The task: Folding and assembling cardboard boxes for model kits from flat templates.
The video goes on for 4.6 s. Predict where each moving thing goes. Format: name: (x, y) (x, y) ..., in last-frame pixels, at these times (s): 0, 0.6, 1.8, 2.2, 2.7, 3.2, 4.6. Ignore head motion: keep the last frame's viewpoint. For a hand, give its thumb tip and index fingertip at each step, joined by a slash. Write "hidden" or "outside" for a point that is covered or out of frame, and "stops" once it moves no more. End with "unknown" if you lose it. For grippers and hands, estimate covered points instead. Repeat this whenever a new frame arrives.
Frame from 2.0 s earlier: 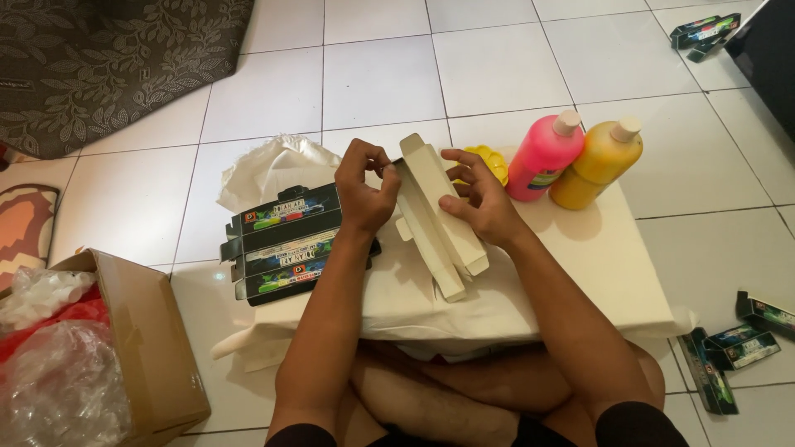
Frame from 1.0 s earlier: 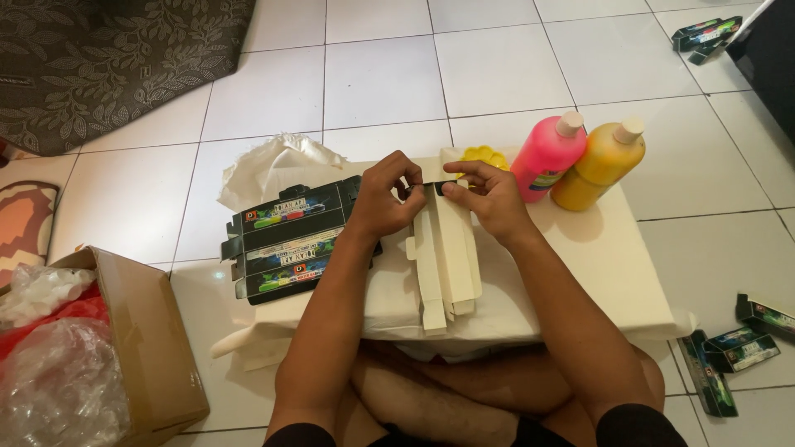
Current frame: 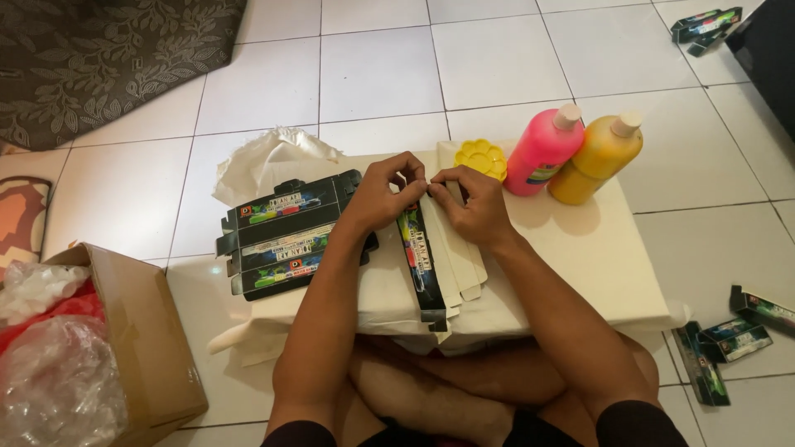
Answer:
black printed cardboard box: (439, 252) (443, 250) (414, 171) (418, 174) (422, 207) (429, 236) (425, 221)
left hand: (425, 181)/(422, 182) (423, 184)/(426, 182) (351, 136)/(350, 133) (363, 144)/(362, 122) (394, 156)/(390, 141) (418, 174)/(420, 159) (392, 153)/(393, 155)
right hand: (433, 185)/(434, 181) (442, 179)/(438, 176) (464, 170)/(475, 157) (470, 161)/(472, 154) (444, 192)/(438, 175) (433, 204)/(447, 223) (436, 209)/(465, 228)

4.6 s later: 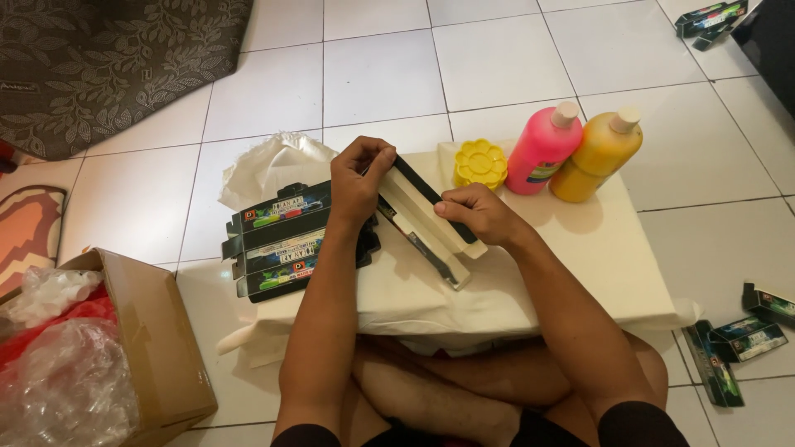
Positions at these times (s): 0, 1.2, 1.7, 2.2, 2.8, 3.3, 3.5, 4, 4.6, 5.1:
black printed cardboard box: (426, 219) (424, 168) (406, 246) (397, 191) (423, 205) (434, 226) (427, 225) (434, 230) (439, 231) (426, 239)
left hand: (393, 151)/(394, 153) (328, 133)/(363, 145) (420, 221)/(423, 205) (386, 163)/(377, 155) (409, 185)/(418, 144) (414, 190)/(426, 166) (409, 176)/(423, 163) (424, 179)/(428, 170) (423, 177)/(428, 170) (419, 173)/(424, 163)
right hand: (437, 206)/(466, 225) (495, 142)/(487, 161) (444, 195)/(436, 192) (462, 165)/(473, 159) (459, 168)/(459, 146) (462, 163)/(463, 165) (461, 166)/(462, 168) (455, 170)/(453, 166) (463, 170)/(452, 150) (460, 173)/(472, 154)

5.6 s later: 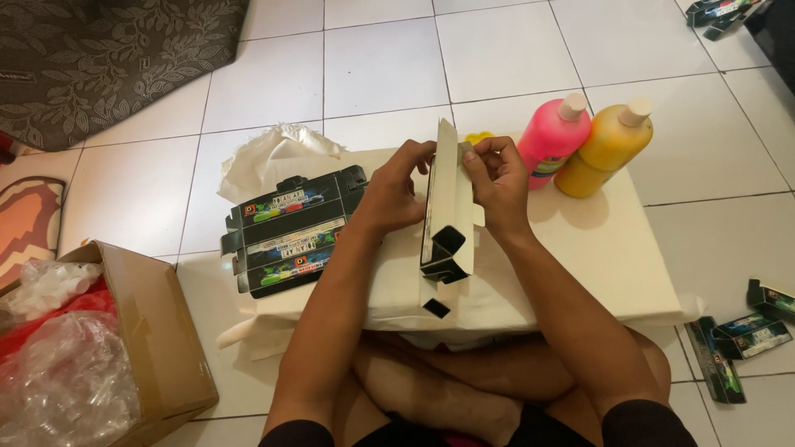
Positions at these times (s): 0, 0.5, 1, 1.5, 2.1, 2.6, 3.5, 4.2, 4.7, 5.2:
black printed cardboard box: (447, 211) (421, 184) (396, 159) (403, 154) (413, 146) (393, 129) (444, 209) (443, 218) (433, 208) (383, 169)
left hand: (447, 194)/(439, 150) (435, 181)/(442, 162) (432, 172)/(444, 157) (449, 191)/(437, 158) (451, 202)/(432, 155) (352, 125)/(381, 148) (435, 166)/(433, 143) (440, 170)/(433, 143) (434, 167)/(444, 133) (423, 193)/(443, 142)
right hand: (469, 154)/(475, 151) (462, 162)/(471, 162) (455, 164)/(457, 173) (452, 169)/(465, 187) (451, 165)/(460, 188) (454, 161)/(468, 198) (452, 169)/(452, 150) (459, 168)/(451, 147) (466, 154)/(463, 136) (469, 164)/(454, 135)

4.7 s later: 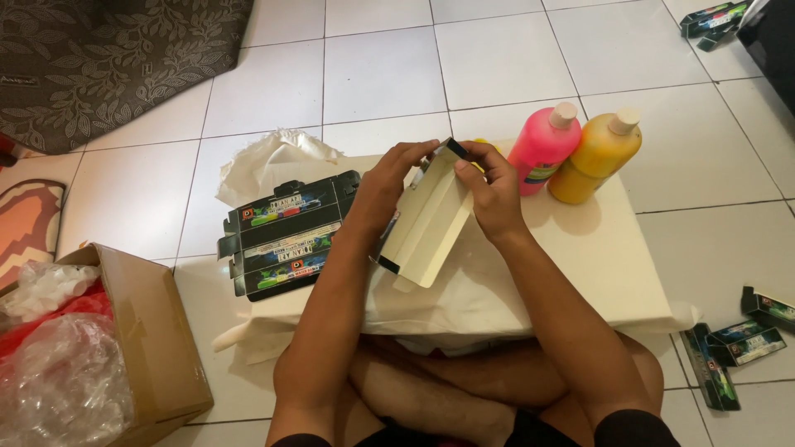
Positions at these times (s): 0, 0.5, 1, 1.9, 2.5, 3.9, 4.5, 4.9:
black printed cardboard box: (426, 216) (376, 178) (380, 204) (405, 225) (405, 228) (425, 176) (450, 176) (443, 172)
left hand: (427, 175)/(436, 142) (414, 202)/(435, 151) (414, 206)/(429, 172) (436, 195)/(433, 172) (435, 198)/(436, 180) (405, 166)/(430, 152) (405, 166)/(424, 134) (413, 184)/(425, 147)
right hand: (458, 163)/(455, 145) (461, 173)/(447, 144) (460, 179)/(448, 150) (448, 183)/(447, 203) (447, 185)/(455, 207) (444, 193)/(447, 194) (454, 171)/(449, 193) (468, 163)/(457, 194)

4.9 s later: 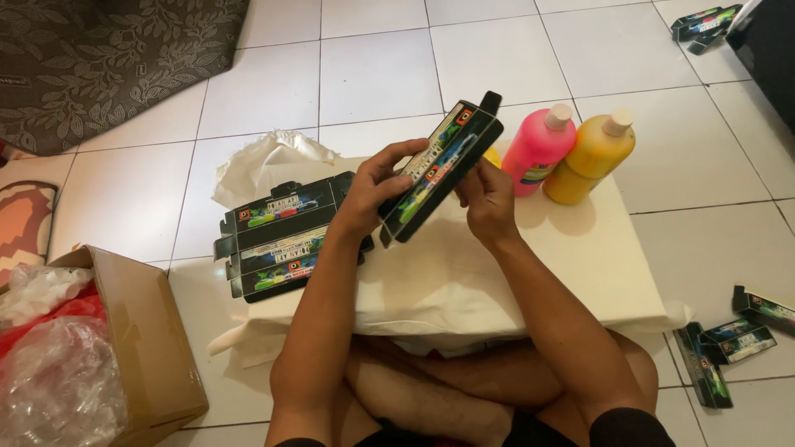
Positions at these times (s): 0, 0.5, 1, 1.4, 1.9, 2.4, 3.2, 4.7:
black printed cardboard box: (441, 171) (433, 182) (440, 161) (432, 149) (435, 152) (438, 162) (434, 165) (430, 171)
left hand: (411, 183)/(423, 146) (339, 130)/(431, 154) (366, 143)/(388, 112) (355, 138)/(351, 94) (358, 141)/(360, 120) (369, 149)/(383, 136) (365, 149)/(389, 138) (400, 166)/(393, 160)
right hand: (465, 162)/(455, 193) (469, 162)/(510, 126) (490, 144)/(519, 136) (466, 165)/(500, 120) (503, 156)/(509, 108) (531, 148)/(500, 124) (490, 152)/(487, 137) (472, 169)/(474, 167)

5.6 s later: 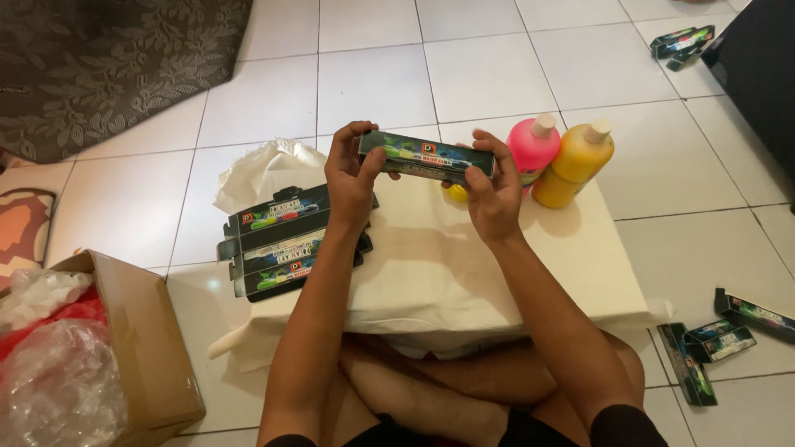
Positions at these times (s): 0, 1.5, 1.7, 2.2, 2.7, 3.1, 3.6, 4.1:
black printed cardboard box: (426, 158) (679, 283) (736, 343) (657, 376) stops
flat black printed box template: (289, 241) (289, 241) (289, 241) (299, 232) (317, 242) (418, 249) (416, 198) (418, 185)
left hand: (381, 148)/(370, 123) (304, 272)/(318, 245) (307, 273)/(323, 246) (314, 269)/(321, 248) (329, 253)/(339, 226) (365, 214)/(366, 181) (396, 156)/(400, 145) (388, 138)/(389, 137)
right hand: (473, 169)/(482, 138) (698, 351)/(734, 352) (734, 392)/(767, 406) (701, 375)/(721, 375) (483, 296)/(518, 264) (442, 271)/(450, 165) (427, 170)/(438, 132) (434, 157)/(445, 126)

